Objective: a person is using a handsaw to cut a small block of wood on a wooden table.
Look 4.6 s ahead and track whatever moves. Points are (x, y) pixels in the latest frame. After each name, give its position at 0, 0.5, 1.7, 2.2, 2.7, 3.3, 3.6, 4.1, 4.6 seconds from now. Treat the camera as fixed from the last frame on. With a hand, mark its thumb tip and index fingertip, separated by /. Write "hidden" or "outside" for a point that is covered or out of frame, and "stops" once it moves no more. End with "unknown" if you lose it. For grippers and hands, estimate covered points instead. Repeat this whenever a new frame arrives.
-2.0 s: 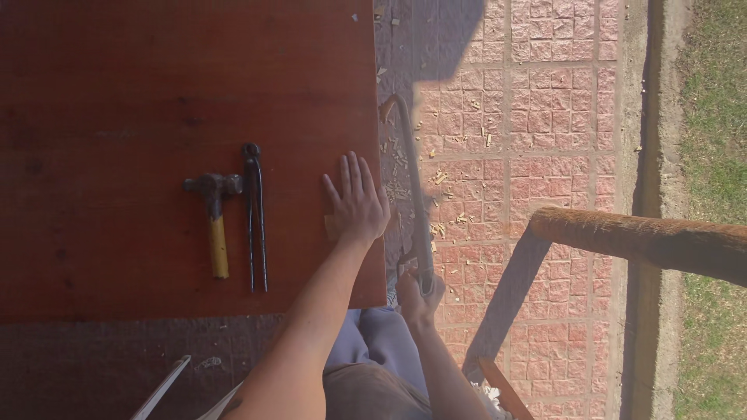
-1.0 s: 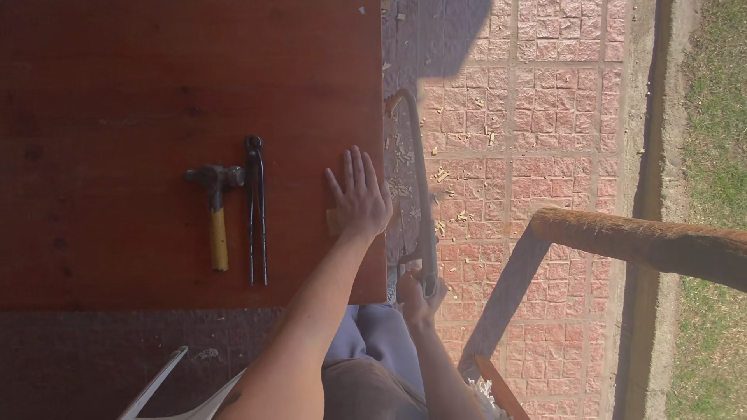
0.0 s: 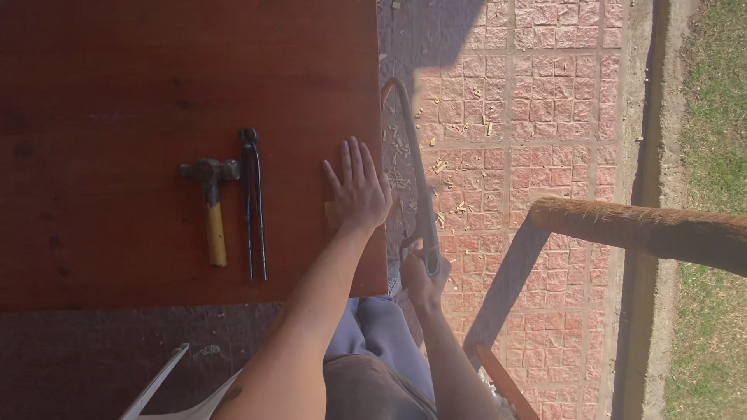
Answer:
grey hacksaw: (423, 192) (425, 191) (456, 248) (450, 249) (423, 245) (426, 240) (430, 223) (440, 192) (412, 164)
left hand: (383, 179)/(364, 147) (384, 179)/(365, 147) (387, 180)/(364, 149) (374, 166)/(349, 136) unknown
right hand: (412, 267)/(411, 272) (406, 253)/(404, 266) (433, 335)/(447, 355) (423, 349)/(424, 364) (406, 341)/(407, 362) (406, 325)/(408, 349) (416, 298)/(425, 312) (428, 242)/(433, 261) (403, 188)/(401, 199)

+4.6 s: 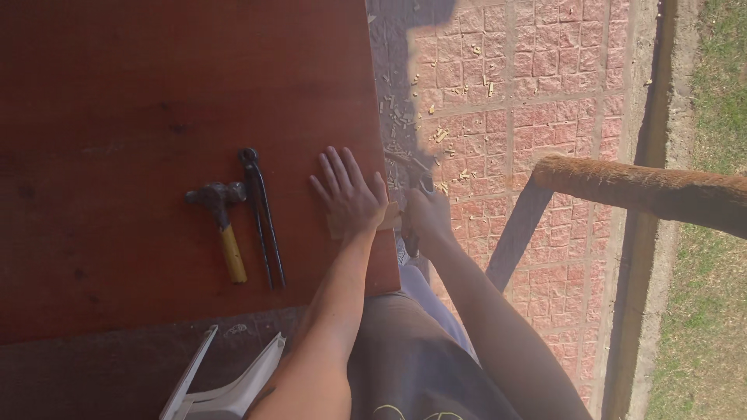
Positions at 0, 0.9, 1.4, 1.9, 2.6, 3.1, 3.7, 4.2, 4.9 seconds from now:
grey hacksaw: (416, 171) (420, 179) (427, 187) (456, 199) (426, 191) (427, 193) (482, 233) (479, 247) (455, 241)
right hand: (408, 196)/(407, 208) (406, 203)/(411, 222) (421, 220)/(423, 236) (448, 239)/(457, 265) (422, 239)/(420, 256) (422, 237)/(421, 254) (483, 285)/(497, 317) (470, 307)/(501, 346) (438, 299)/(462, 334)

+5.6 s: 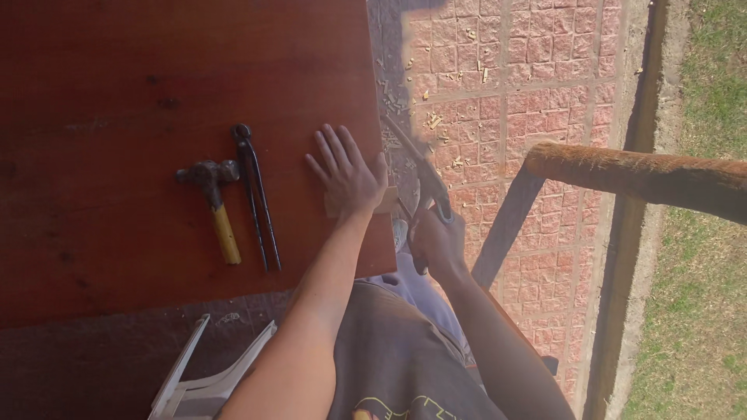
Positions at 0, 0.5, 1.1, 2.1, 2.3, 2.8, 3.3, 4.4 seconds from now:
grey hacksaw: (426, 173) (455, 216) (447, 193) (444, 208) (469, 226) (471, 207) (418, 164) (466, 230)
right hand: (419, 216)/(422, 232) (448, 264)/(474, 297) (440, 232)/(449, 266) (436, 266)/(450, 297) (460, 294)/(492, 330) (464, 257)/(470, 288) (410, 201)/(410, 218) (454, 288)/(461, 321)

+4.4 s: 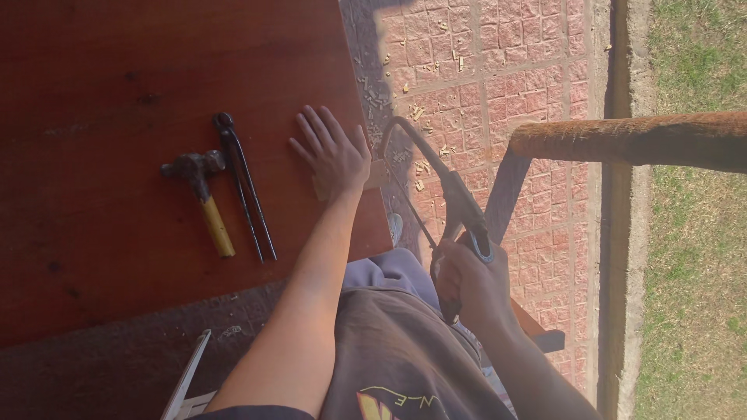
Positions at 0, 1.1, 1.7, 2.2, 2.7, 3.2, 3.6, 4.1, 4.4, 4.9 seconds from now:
grey hacksaw: (451, 183) (430, 154) (395, 128) (460, 178) (457, 201) (451, 170) (414, 136) (392, 125) (417, 137) (420, 143)
right hand: (445, 242)/(455, 272) (425, 196)/(435, 222) (395, 167)/(397, 177) (456, 242)/(472, 273) (455, 272)/(468, 305) (448, 229)/(463, 263) (408, 181)/(412, 200) (392, 165)/(393, 178) (412, 177)/(413, 188) (415, 188)/(423, 208)

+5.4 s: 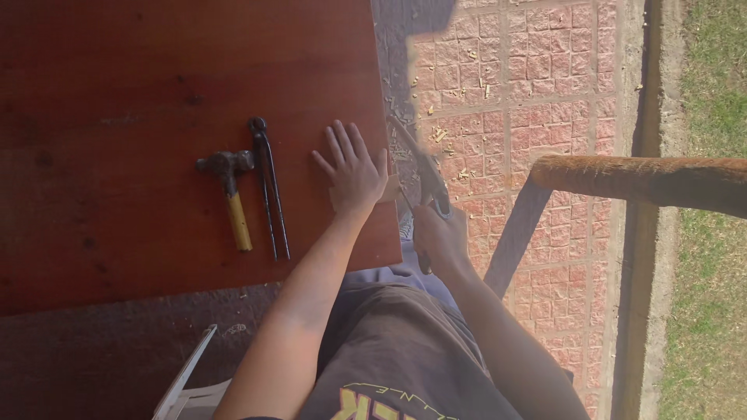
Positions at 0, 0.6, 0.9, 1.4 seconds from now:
grey hacksaw: (425, 166) (432, 177) (431, 184) (436, 176)
right hand: (419, 210)/(424, 224) (418, 227)/(423, 245) (418, 237)/(423, 257) (426, 224)/(431, 246)

